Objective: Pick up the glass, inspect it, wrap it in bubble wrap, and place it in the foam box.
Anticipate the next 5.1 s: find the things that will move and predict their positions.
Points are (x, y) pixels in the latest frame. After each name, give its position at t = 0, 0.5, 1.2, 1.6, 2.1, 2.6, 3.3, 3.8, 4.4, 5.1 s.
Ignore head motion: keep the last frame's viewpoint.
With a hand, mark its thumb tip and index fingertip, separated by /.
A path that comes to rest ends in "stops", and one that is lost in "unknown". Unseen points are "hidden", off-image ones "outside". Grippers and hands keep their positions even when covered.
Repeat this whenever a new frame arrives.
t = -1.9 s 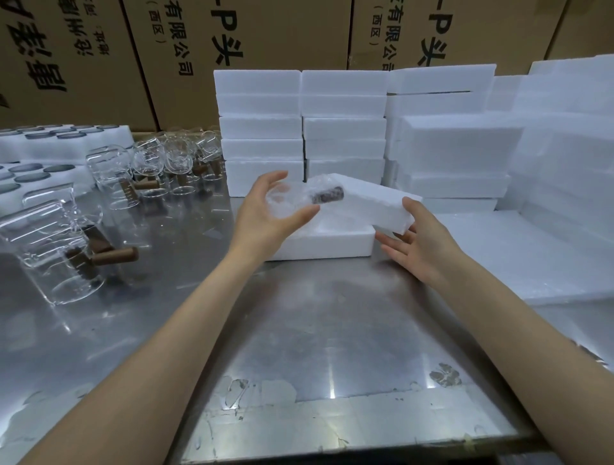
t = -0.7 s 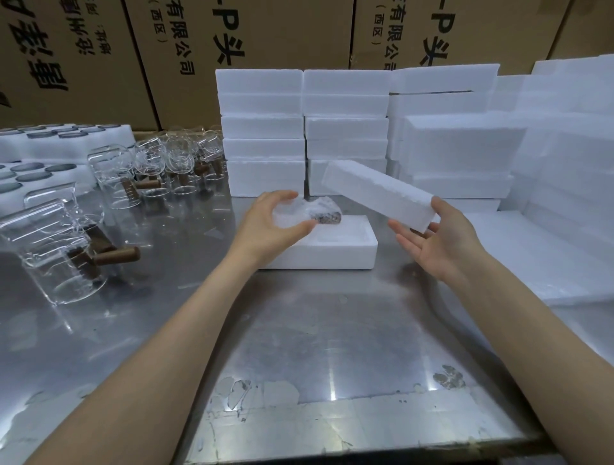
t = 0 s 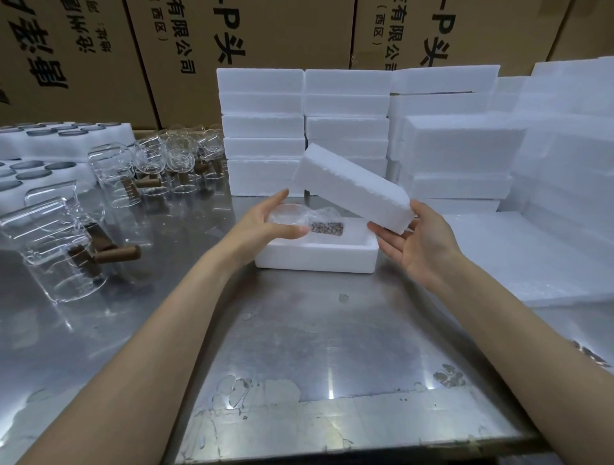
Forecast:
white foam box lid: (355, 187) (338, 182) (332, 210) (333, 214) (333, 214) (341, 212) (403, 149) (485, 56) (471, 81) (458, 77)
white foam box base: (319, 252) (319, 252) (331, 257) (333, 258) (335, 258) (341, 256) (401, 188) (482, 94) (466, 114) (454, 113)
left hand: (308, 227)/(293, 185) (278, 197)/(298, 198) (286, 197)/(294, 200) (287, 202)/(295, 209) (288, 200)/(298, 212) (318, 196)/(301, 197) (307, 179)/(283, 170) (314, 199)/(294, 182) (321, 208)/(298, 182) (323, 208)/(299, 182)
right hand: (406, 203)/(394, 208) (397, 196)/(383, 195) (394, 211)/(391, 224) (389, 207)/(380, 223) (382, 196)/(366, 191) (390, 197)/(377, 195) (449, 136)/(446, 147) (530, 30)/(535, 56) (522, 54)/(522, 71) (490, 36)/(508, 32)

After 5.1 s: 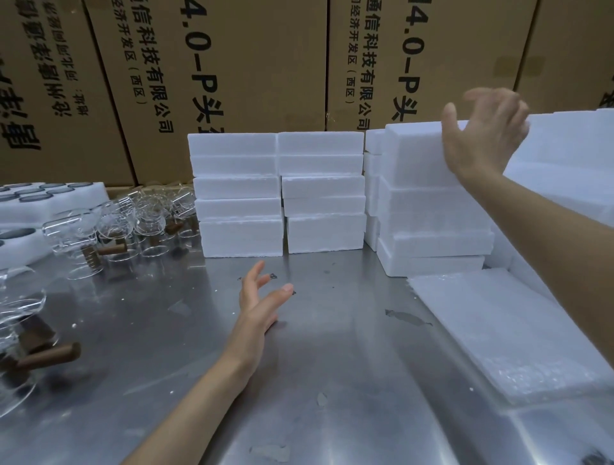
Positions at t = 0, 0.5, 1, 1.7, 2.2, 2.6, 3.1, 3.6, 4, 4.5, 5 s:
white foam box lid: (427, 140) (419, 142) (450, 141) stops
white foam box base: (427, 175) (420, 174) (447, 172) stops
white foam box lid: (320, 143) (320, 143) (320, 143) (321, 143) (323, 143) (321, 142) (319, 121) (317, 115) (322, 203) (318, 250) (311, 264)
white foam box base: (320, 165) (320, 165) (320, 165) (319, 164) (322, 164) (321, 163) (319, 147) (320, 151) (322, 241) (318, 288) (313, 304)
left hand: (293, 291)/(269, 254) (287, 281)/(271, 259) (267, 181)/(259, 172) (281, 168)/(274, 157) (284, 169)/(276, 160) (283, 170)/(274, 159) (283, 162)/(277, 144) (279, 183)/(272, 150) (270, 265)/(267, 222) (266, 310)/(271, 276) (259, 312)/(257, 296)
right hand: (453, 106)/(469, 101) (437, 112)/(440, 123) (335, 154)/(343, 136) (354, 157)/(365, 149) (359, 157)/(367, 151) (359, 156)/(368, 148) (355, 140)/(366, 122) (369, 138)/(379, 111) (370, 249)/(383, 217) (371, 296)/(371, 268) (380, 299)/(382, 268)

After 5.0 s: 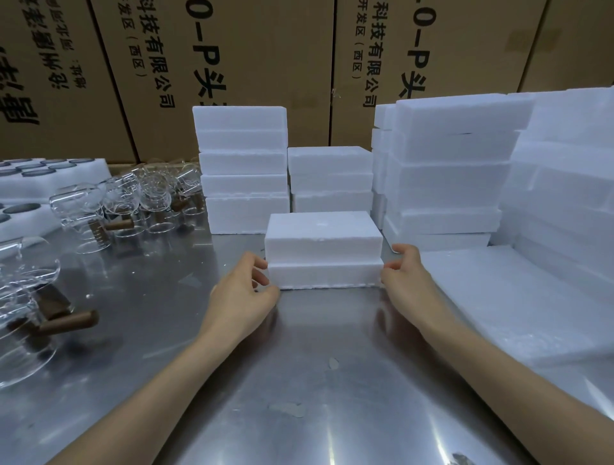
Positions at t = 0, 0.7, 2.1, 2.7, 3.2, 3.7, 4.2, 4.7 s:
white foam box base: (324, 275) (328, 302) stops
glass cup with wooden handle: (14, 302) (14, 302) (14, 302) outside (170, 257) (183, 248) (244, 171) (323, 250)
glass cup with wooden handle: (21, 347) (21, 347) (21, 347) (29, 340) (172, 309) (190, 295) stops
left hand: (270, 285)/(268, 270) (250, 234)/(261, 245) (209, 293)/(221, 274) (51, 305)/outside (209, 272)/(160, 225) (206, 272)/(182, 221) (278, 194)/(211, 152) (351, 278)/(310, 225)
right hand: (388, 273)/(390, 243) (398, 237)/(386, 242) (402, 251)/(395, 253) (400, 255)/(393, 256) (396, 257)/(389, 259) (395, 257)/(388, 260) (407, 236)/(401, 231) (363, 230)/(352, 263)

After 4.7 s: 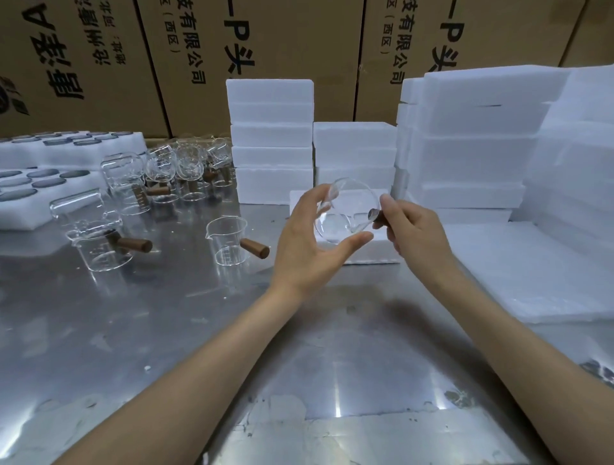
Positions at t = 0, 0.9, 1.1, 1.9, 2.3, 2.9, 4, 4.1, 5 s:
glass cup with wooden handle: (345, 211) (329, 231) (335, 230) (334, 222) (335, 225) (340, 211) (355, 218) (357, 218) (330, 223)
left hand: (371, 233)/(335, 186) (326, 193)/(334, 208) (319, 195)/(339, 198) (369, 229)/(335, 205) (341, 197)/(338, 206) (365, 207)/(341, 201) (343, 207)/(351, 189) (355, 222)/(353, 189) (356, 204)/(332, 198)
right hand: (384, 193)/(372, 223) (355, 211)/(367, 234) (367, 205)/(380, 229) (367, 205)/(377, 231) (367, 203)/(371, 231) (369, 211)/(362, 228) (373, 223)/(373, 236) (375, 224)/(372, 233) (354, 220)/(351, 245)

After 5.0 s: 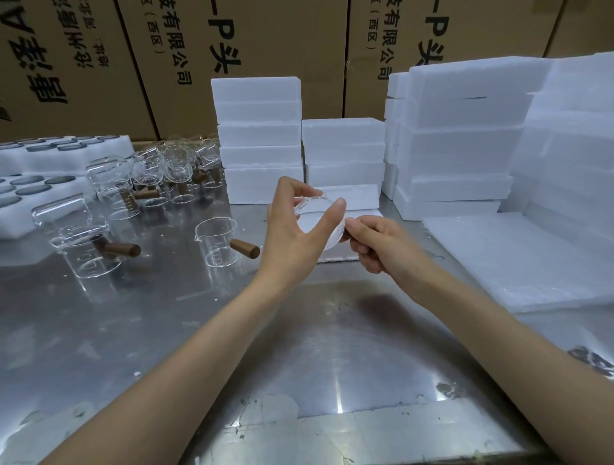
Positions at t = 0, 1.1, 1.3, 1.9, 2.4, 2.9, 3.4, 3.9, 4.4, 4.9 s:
glass cup with wooden handle: (319, 221) (323, 213) (301, 203) (349, 201) (336, 209) (351, 201) (329, 198) (327, 210) (337, 234) (343, 255)
left hand: (344, 200)/(320, 195) (345, 209)/(333, 199) (328, 200)/(302, 186) (370, 249)/(322, 177) (338, 225)/(325, 175) (357, 222)/(285, 150) (337, 222)/(318, 175) (327, 234)/(331, 180) (350, 239)/(324, 203) (352, 272)/(338, 218)
right hand: (344, 216)/(341, 242) (372, 220)/(401, 236) (377, 198)/(379, 220) (347, 197)/(352, 201) (325, 212)/(340, 202) (362, 205)/(342, 214) (388, 181)/(357, 194) (374, 188)/(363, 193) (382, 213)/(372, 211) (384, 236)/(372, 233)

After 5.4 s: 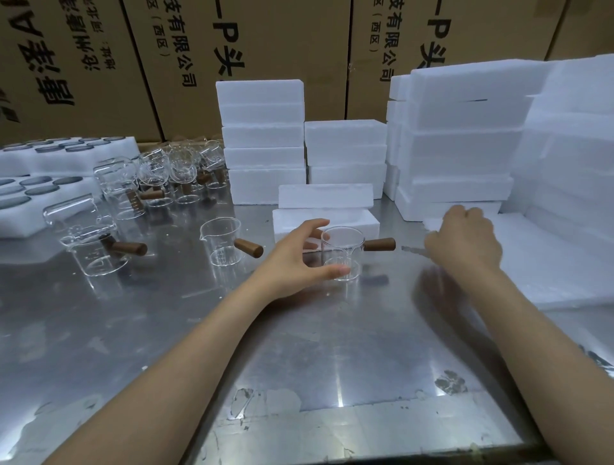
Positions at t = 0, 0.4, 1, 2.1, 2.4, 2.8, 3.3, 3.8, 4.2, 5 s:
glass cup with wooden handle: (342, 253) (343, 259) (343, 259) (343, 259) (343, 259) (343, 259) (344, 258) (405, 195) (344, 219) (341, 202)
bubble wrap bag: (499, 251) (501, 251) (342, 185) (326, 223) (383, 200) (362, 215) (344, 211) (329, 208) (333, 214) (337, 200)
left hand: (349, 268)/(332, 221) (339, 235)/(328, 212) (344, 197)/(352, 204) (268, 202)/(235, 176) (370, 234)/(345, 210) (330, 209)/(330, 188) (298, 199)/(306, 187) (302, 220)/(310, 205) (305, 228)/(316, 193) (376, 224)/(384, 195)
right hand: (439, 234)/(452, 221) (461, 230)/(463, 235) (337, 214)/(342, 222) (374, 199)/(371, 205) (366, 206)/(367, 204) (361, 203)/(351, 196) (371, 232)/(374, 254) (448, 174)/(454, 189) (385, 185)/(380, 201) (371, 219)/(364, 219)

